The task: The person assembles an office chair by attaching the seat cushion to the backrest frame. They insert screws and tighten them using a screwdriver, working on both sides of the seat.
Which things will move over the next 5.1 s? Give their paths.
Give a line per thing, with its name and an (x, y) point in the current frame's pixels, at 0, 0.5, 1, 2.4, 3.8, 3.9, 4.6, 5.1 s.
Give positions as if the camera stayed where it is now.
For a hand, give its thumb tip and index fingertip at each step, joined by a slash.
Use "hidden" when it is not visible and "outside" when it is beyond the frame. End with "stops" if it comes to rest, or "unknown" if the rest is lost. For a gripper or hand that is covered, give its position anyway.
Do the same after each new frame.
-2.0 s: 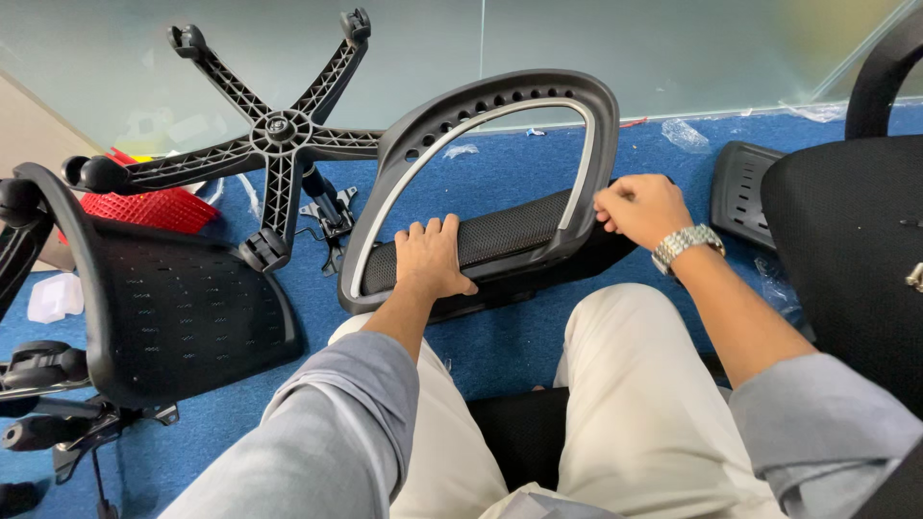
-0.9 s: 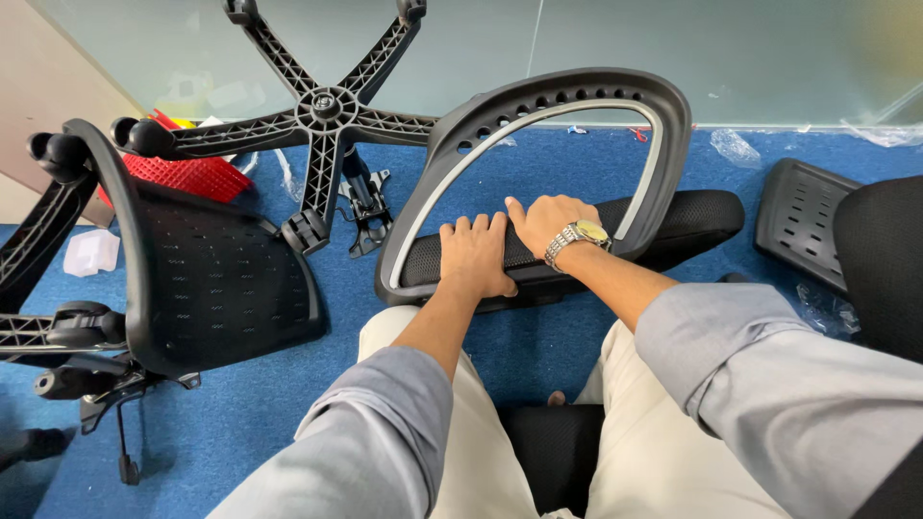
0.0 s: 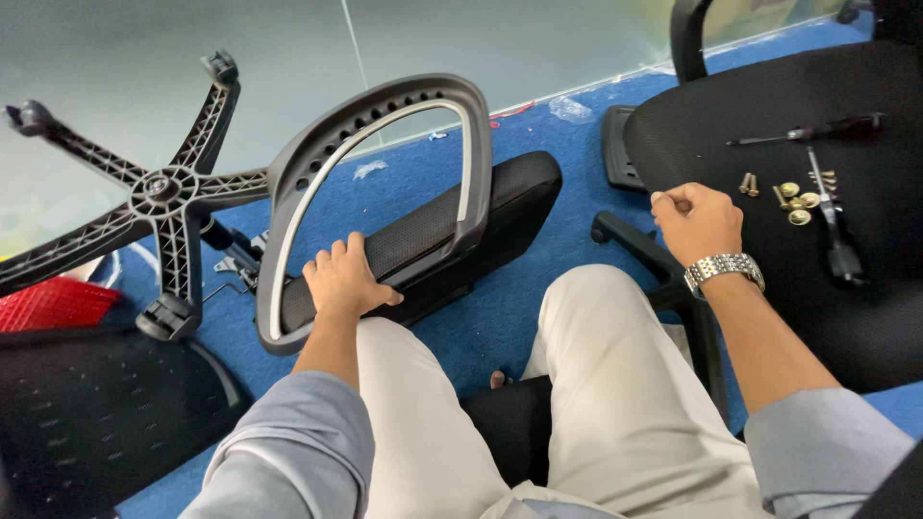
grey loop armrest frame with silver trim: (476, 176) (474, 178) (474, 177) (481, 178) (486, 170) (487, 166) (515, 172) (511, 174)
black mesh seat cushion: (425, 245) (425, 238) (421, 240) (449, 235) (423, 230) (417, 229) (437, 215) (444, 216)
brass screw: (753, 185) (753, 185) (743, 180) (496, 257) (472, 258) (470, 254) hidden hidden
left hand: (399, 303)/(359, 243) (399, 295)/(361, 241) (398, 297)/(361, 241) (405, 299)/(367, 230) (324, 223)/(254, 212) (314, 243)/(273, 240) (325, 239)/(276, 238) (317, 243)/(282, 247)
right hand: (659, 200)/(662, 207) (729, 201)/(751, 177) (732, 199)/(744, 190) (483, 246)/(483, 241) (482, 241)/(491, 213) (486, 239)/(493, 211) (503, 225)/(509, 199) (497, 233)/(496, 205)

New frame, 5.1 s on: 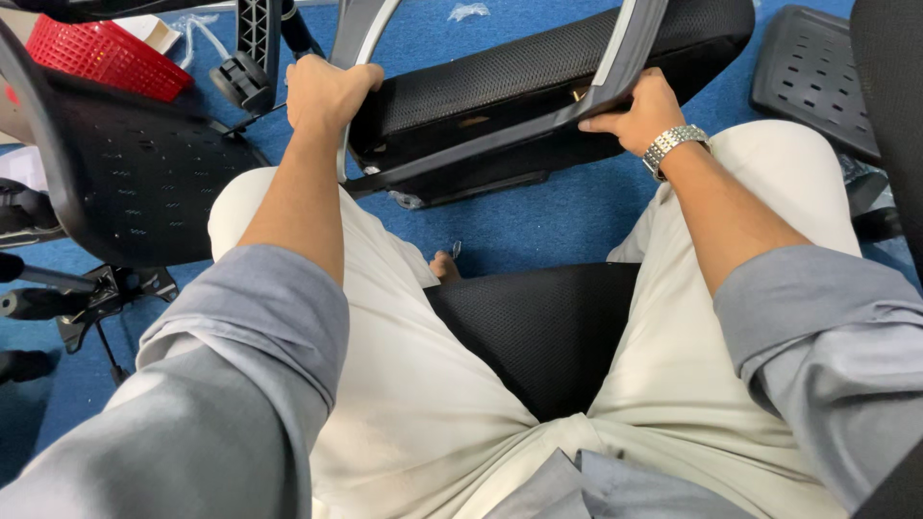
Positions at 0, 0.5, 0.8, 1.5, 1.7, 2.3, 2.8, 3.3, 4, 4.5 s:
grey loop armrest frame with silver trim: (630, 50) (639, 49) (635, 49) (625, 47) (623, 43) (620, 44) (621, 40) (608, 41) (597, 50) (592, 45)
black mesh seat cushion: (526, 94) (522, 91) (522, 92) (512, 86) (509, 83) (510, 85) (516, 88) (519, 83) (523, 98) (538, 99)
left hand: (377, 83)/(337, 81) (383, 74)/(342, 67) (376, 73)/(343, 71) (363, 58)/(331, 44) (359, 54)/(332, 41) (358, 55)/(337, 49) (372, 61)/(338, 61) (500, 101)/outside (525, 134)/(511, 35) (540, 134)/(539, 20)
right hand: (583, 129)/(592, 94) (591, 126)/(611, 97) (588, 122)/(609, 91) (578, 113)/(596, 86) (578, 109)/(602, 78) (578, 109)/(597, 78) (584, 109)/(605, 75) (574, 109)/(597, 77) (582, 106)/(609, 94) (574, 108)/(579, 112)

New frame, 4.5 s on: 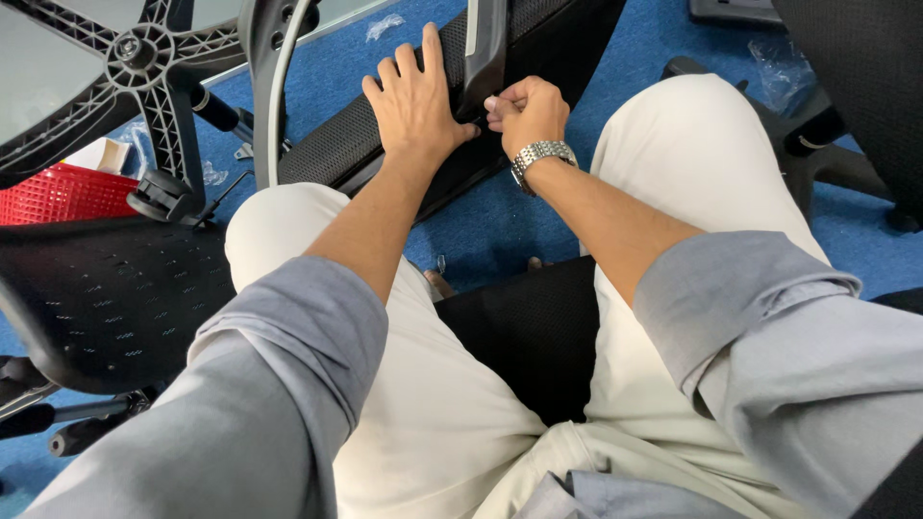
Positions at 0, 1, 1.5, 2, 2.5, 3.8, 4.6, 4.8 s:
grey loop armrest frame with silver trim: (486, 32) (495, 28) (489, 12) (490, 15) (482, 5) outside (468, 7) (471, 10)
black mesh seat cushion: (454, 101) (461, 97) (454, 89) (456, 91) (451, 90) (431, 112) (449, 107) (452, 108)
brass screw: (487, 110) (486, 106) (493, 93) (493, 96) (486, 88) (486, 88) (485, 95) (482, 98)
black-handled screwdriver with silver shaft: hidden hidden hidden hidden outside outside (549, 157) (544, 159)
left hand: (470, 132)/(424, 27) (472, 116)/(430, 29) (468, 124)/(426, 29) (465, 121)/(426, 30) (463, 124)/(419, 33) (465, 123)/(414, 29) (471, 121)/(412, 46) (478, 114)/(414, 43)
right hand: (494, 97)/(500, 99) (495, 92)/(493, 100) (493, 97)/(502, 98) (499, 87)/(487, 103) (547, 44)/(532, 76) outside (563, 173)/(551, 192) (554, 178)/(543, 196)

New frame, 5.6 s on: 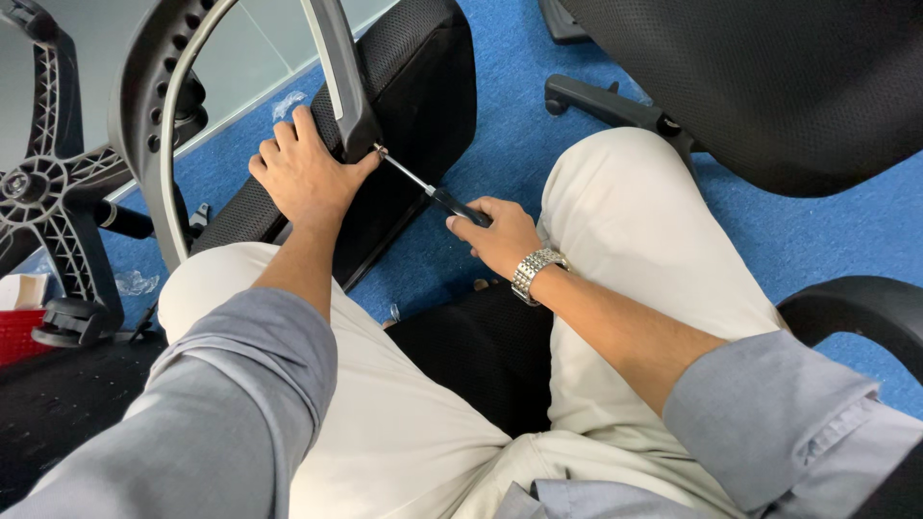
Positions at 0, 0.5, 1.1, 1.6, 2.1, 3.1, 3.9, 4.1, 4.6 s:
right hand: (448, 221)/(461, 232) (448, 222)/(459, 227) (451, 216)/(457, 223) (452, 210)/(471, 221) (448, 211)/(465, 226) (448, 209)/(467, 219) (448, 198)/(462, 222) (449, 205)/(474, 217) (440, 219)/(464, 231)

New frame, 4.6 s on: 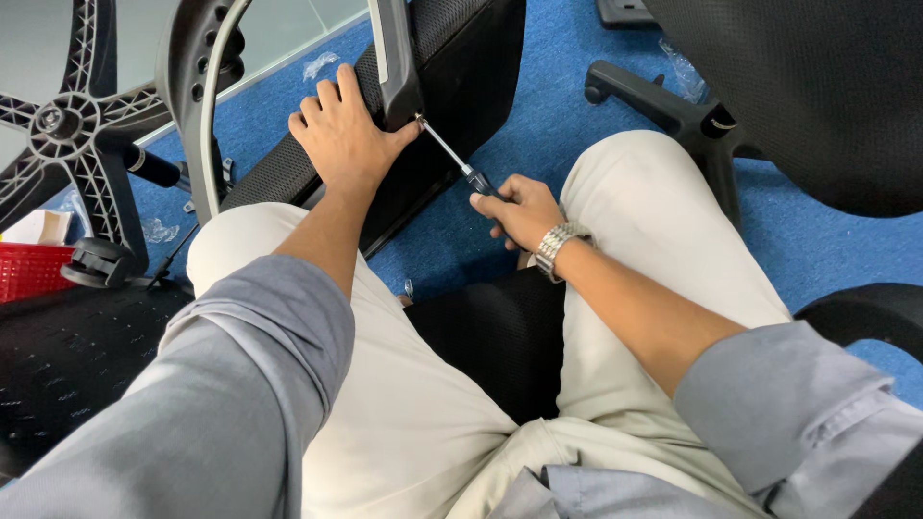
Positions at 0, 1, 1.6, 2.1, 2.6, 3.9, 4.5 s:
left hand: (416, 126)/(342, 69) (418, 129)/(345, 72) (422, 130)/(349, 73) (420, 128)/(346, 74) (423, 131)/(345, 73) (409, 142)/(341, 72) (411, 147)/(346, 76)
right hand: (474, 198)/(496, 213) (481, 191)/(498, 204) (484, 196)/(502, 211) (476, 193)/(492, 210) (487, 182)/(491, 207) (479, 182)/(488, 203) (479, 189)/(494, 202)

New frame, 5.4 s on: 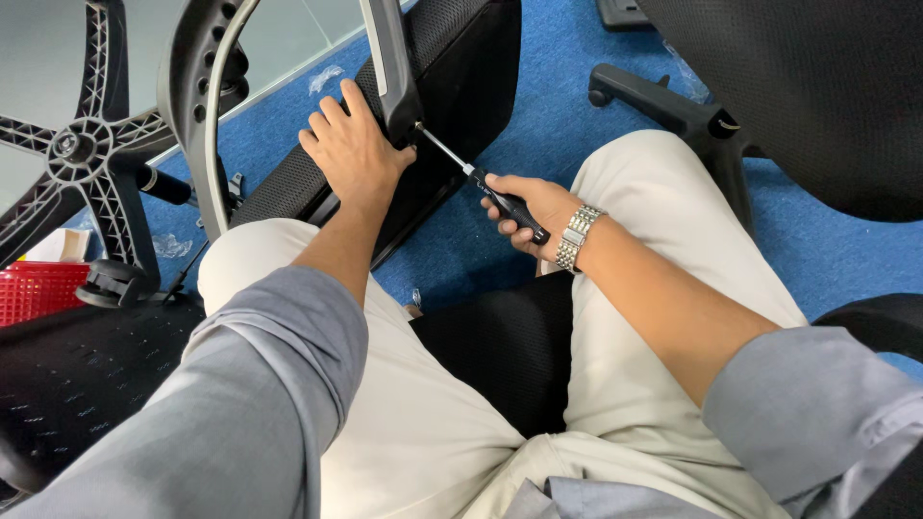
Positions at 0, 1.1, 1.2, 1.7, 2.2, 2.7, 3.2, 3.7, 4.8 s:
right hand: (486, 177)/(490, 202) (484, 179)/(488, 205) (481, 193)/(499, 200) (482, 184)/(488, 207) (480, 189)/(489, 215) (478, 192)/(498, 216) (480, 196)/(498, 205) (482, 193)/(503, 197) (482, 202)/(501, 210)

